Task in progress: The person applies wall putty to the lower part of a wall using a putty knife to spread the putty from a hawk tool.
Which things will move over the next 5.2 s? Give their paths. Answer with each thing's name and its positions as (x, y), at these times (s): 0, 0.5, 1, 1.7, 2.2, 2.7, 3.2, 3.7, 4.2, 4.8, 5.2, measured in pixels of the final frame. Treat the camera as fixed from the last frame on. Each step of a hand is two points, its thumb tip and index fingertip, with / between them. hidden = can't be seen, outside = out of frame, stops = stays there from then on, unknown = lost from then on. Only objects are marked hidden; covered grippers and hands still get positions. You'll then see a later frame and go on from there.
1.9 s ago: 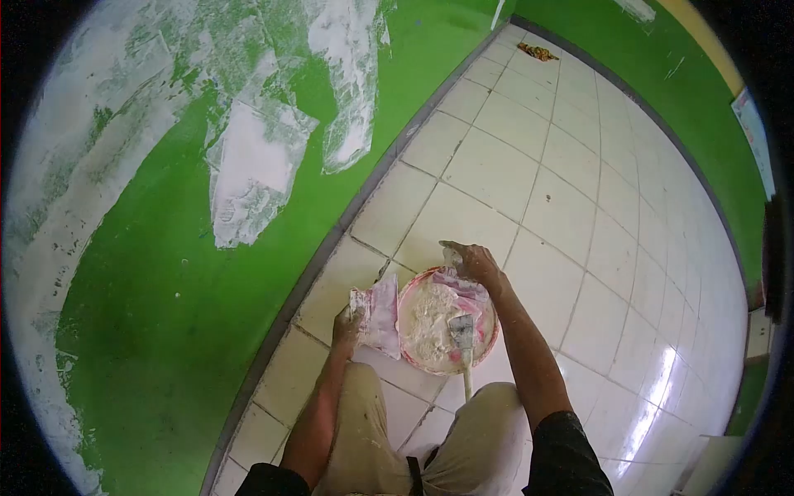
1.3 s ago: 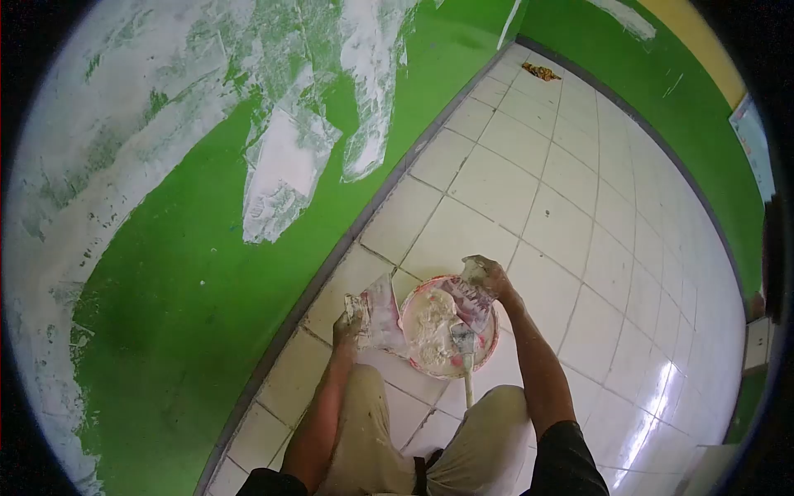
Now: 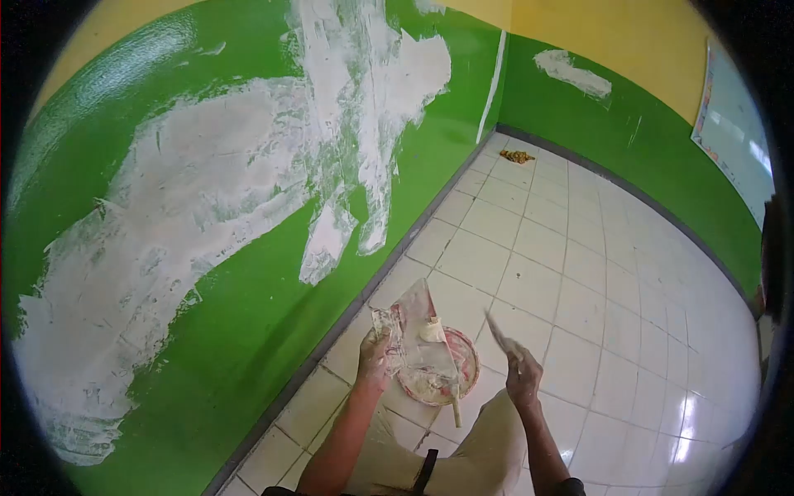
large wide pink putty scraper (hawk): (412, 337) (421, 351) (420, 360) (403, 350) (276, 381) (215, 432) (194, 419) (208, 433) (200, 449) (204, 448) (223, 434)
smaller flexible pink putty scraper: (500, 335) (456, 363) (460, 342) (457, 324) (380, 190) (158, 191) (256, 127) (106, 341) (166, 302) (172, 200) (113, 349)
left hand: (387, 329)/(395, 324) (410, 365)/(404, 353) (395, 393)/(401, 371) (386, 374)/(377, 351) (256, 399)/(259, 385) (200, 447)/(197, 429) (172, 429)/(174, 415) (187, 440)/(190, 427) (180, 458)/(184, 447) (184, 458)/(184, 441) (201, 439)/(204, 428)
right hand: (507, 360)/(506, 347) (476, 360)/(473, 357) (476, 343)/(473, 334) (474, 320)/(468, 319) (389, 200)/(390, 185) (162, 248)/(161, 206) (259, 156)/(258, 137) (144, 373)/(112, 344) (197, 319)/(161, 311) (180, 251)/(185, 224) (155, 378)/(129, 364)

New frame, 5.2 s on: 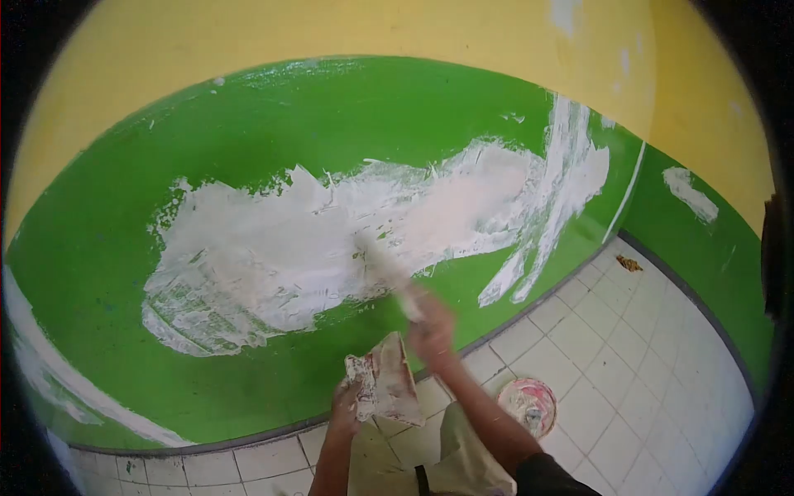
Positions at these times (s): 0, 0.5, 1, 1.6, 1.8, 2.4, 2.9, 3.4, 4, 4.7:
large wide pink putty scraper (hawk): (386, 383) (406, 387) (409, 377) (421, 365) (441, 352) (494, 352) (547, 366) (499, 373) (494, 381) (488, 366)
smaller flexible pink putty scraper: (387, 270) (384, 294) (461, 243) (500, 345) (495, 374) (576, 350) (557, 397) (561, 425) (546, 373) (546, 373)
narrow metal putty knife with handle: (532, 419) (532, 419) (532, 419) (532, 419) (532, 419) (532, 419) (532, 419) (532, 419) (549, 416) (555, 412)
left hand: (360, 381)/(365, 374) (385, 380)/(396, 375) (389, 381)/(398, 374) (400, 365)/(412, 357) (422, 355)/(429, 340) (483, 350)/(484, 338) (539, 362)/(538, 350) (488, 369)/(490, 364) (485, 377)/(486, 370) (477, 361)/(479, 354)
right hand: (415, 308)/(410, 287) (391, 317)/(381, 296) (444, 269)/(454, 268) (505, 375)/(504, 365) (499, 391)/(500, 384) (591, 376)/(589, 367) (574, 404)/(571, 401) (564, 430)/(568, 432) (537, 436)/(548, 433) (553, 429)/(553, 428)

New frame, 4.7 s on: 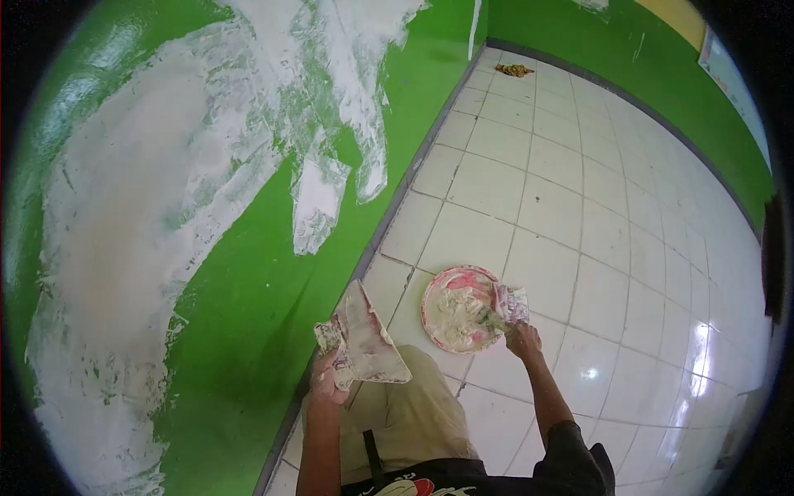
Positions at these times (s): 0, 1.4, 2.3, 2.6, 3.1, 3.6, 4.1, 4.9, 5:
large wide pink putty scraper (hawk): (361, 341) (373, 322) (388, 300) (389, 293) (360, 295) (343, 313) (358, 337) (348, 333) (344, 333)
narrow metal putty knife with handle: (499, 324) (446, 269) (409, 239) (408, 242) (425, 260) (432, 255) (412, 248) (395, 262) (379, 272)
left hand: (338, 350)/(342, 329) (347, 324)/(358, 315) (366, 301)/(376, 294) (366, 297)/(378, 285) (334, 302)/(343, 291) (312, 338)/(324, 315) (333, 362)/(330, 344) (319, 346)/(329, 331) (323, 356)/(326, 335)
right hand: (510, 332)/(510, 328) (468, 299)/(465, 284) (454, 294)/(457, 285) (463, 292)/(456, 285) (466, 294)/(466, 284) (457, 264)/(458, 263) (436, 262)/(434, 256) (428, 285)/(418, 282) (421, 293)/(409, 289)

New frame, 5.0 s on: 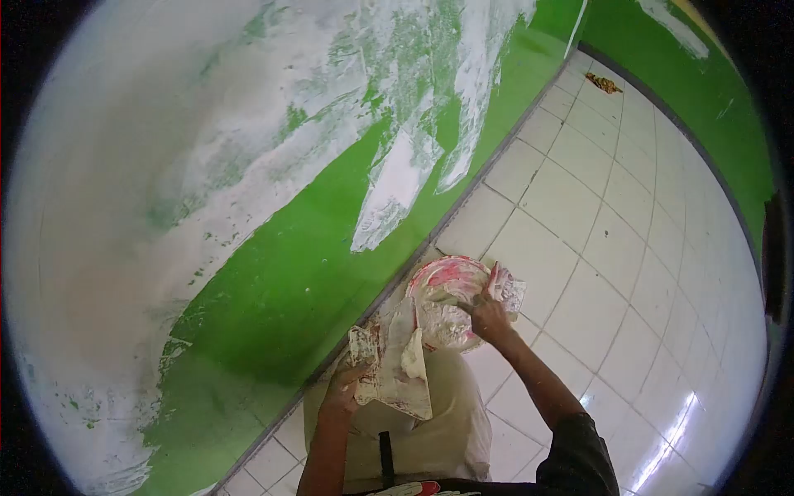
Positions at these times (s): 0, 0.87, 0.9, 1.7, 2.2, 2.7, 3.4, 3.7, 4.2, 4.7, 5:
large wide pink putty scraper (hawk): (395, 365) (388, 372) (389, 371) (388, 378) (431, 341) (467, 338) (479, 337) (474, 321) (486, 335) (465, 339) (417, 386)
narrow metal putty knife with handle: (458, 304) (474, 335) (474, 334) (474, 324) (501, 332) (505, 335) (517, 334) (550, 314) (514, 328) (484, 328) (470, 328)
left hand: (363, 388)/(371, 362) (345, 397)/(363, 378) (348, 392)/(366, 376) (351, 394)/(364, 365) (405, 339)/(416, 331) (437, 334)/(454, 319) (448, 340)/(463, 321) (437, 322)/(447, 295) (450, 332)/(465, 316) (419, 346)/(430, 323) (377, 417)/(378, 377)
right hand: (475, 312)/(463, 304) (481, 351)/(475, 340) (482, 351)/(477, 340) (487, 339)/(481, 330) (509, 364)/(508, 349) (527, 357)/(530, 345) (543, 353)/(543, 339) (565, 339)/(562, 330) (543, 332)/(530, 345) (496, 336)/(492, 327) (495, 331)/(502, 318)

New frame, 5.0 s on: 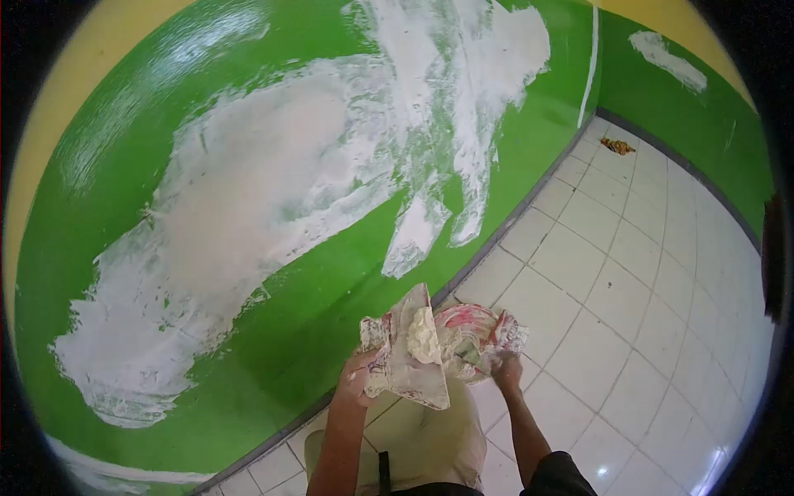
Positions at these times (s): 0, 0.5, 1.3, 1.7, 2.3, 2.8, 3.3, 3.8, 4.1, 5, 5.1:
large wide pink putty scraper (hawk): (407, 348) (358, 393) (330, 392) (313, 421) (310, 417) (329, 408) (331, 399) (326, 401) (326, 411) (276, 445) (262, 446)
smaller flexible pink putty scraper: (510, 335) (508, 331) (486, 345) (372, 421) (322, 457) (363, 423) (387, 409) (380, 423) (376, 394) (270, 177) (263, 201)
left hand: (377, 362)/(383, 341) (339, 427)/(337, 404) (306, 404)/(312, 391) (298, 426)/(301, 410) (292, 412)/(301, 401) (310, 402)/(327, 397) (318, 403)/(331, 394) (307, 401)/(318, 385) (299, 409)/(314, 394) (258, 458)/(263, 441) (236, 452)/(249, 435)
right hand: (493, 360)/(500, 350) (514, 342)/(531, 340) (511, 360)/(501, 361) (400, 429)/(408, 401) (340, 458)/(318, 449) (372, 419)/(368, 402) (402, 408)/(399, 392) (402, 422)/(394, 412) (393, 402)/(388, 381) (272, 228)/(274, 204) (272, 245)/(277, 222)

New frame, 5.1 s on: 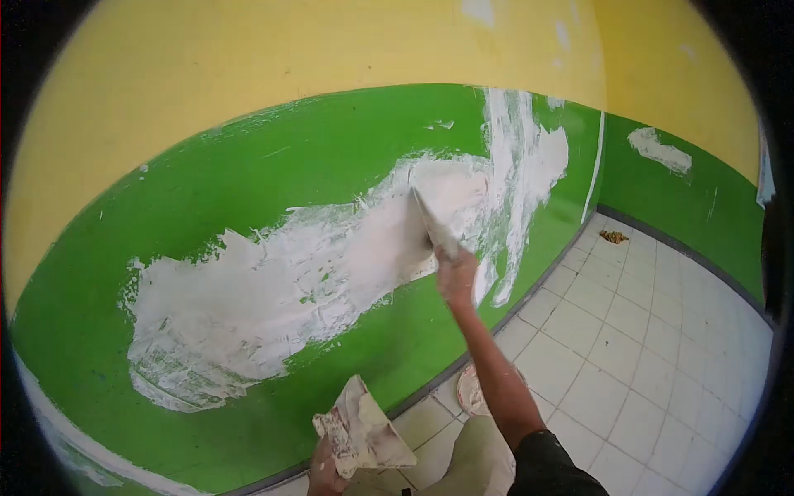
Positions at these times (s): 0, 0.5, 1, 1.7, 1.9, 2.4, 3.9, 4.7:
large wide pink putty scraper (hawk): (360, 432) (351, 393) (302, 431) (262, 460) (261, 459) (249, 476) outside (245, 480)
smaller flexible pink putty scraper: (434, 226) (478, 188) (324, 287) (299, 320) (340, 348) (233, 317) (449, 234) (312, 342)
left hand: (330, 437)/(343, 423) (318, 395)/(334, 383) (262, 436)/(279, 421) (221, 459)/(237, 444) (224, 460)/(240, 449) (220, 478)/(234, 467) outside/(249, 494) (207, 487)/(216, 469)
right hand: (437, 253)/(441, 240) (475, 206)/(474, 200) (339, 326)/(329, 298) (319, 340)/(291, 324) (366, 365)/(344, 350) (259, 361)/(242, 330) (447, 262)/(454, 247) (324, 374)/(319, 355)

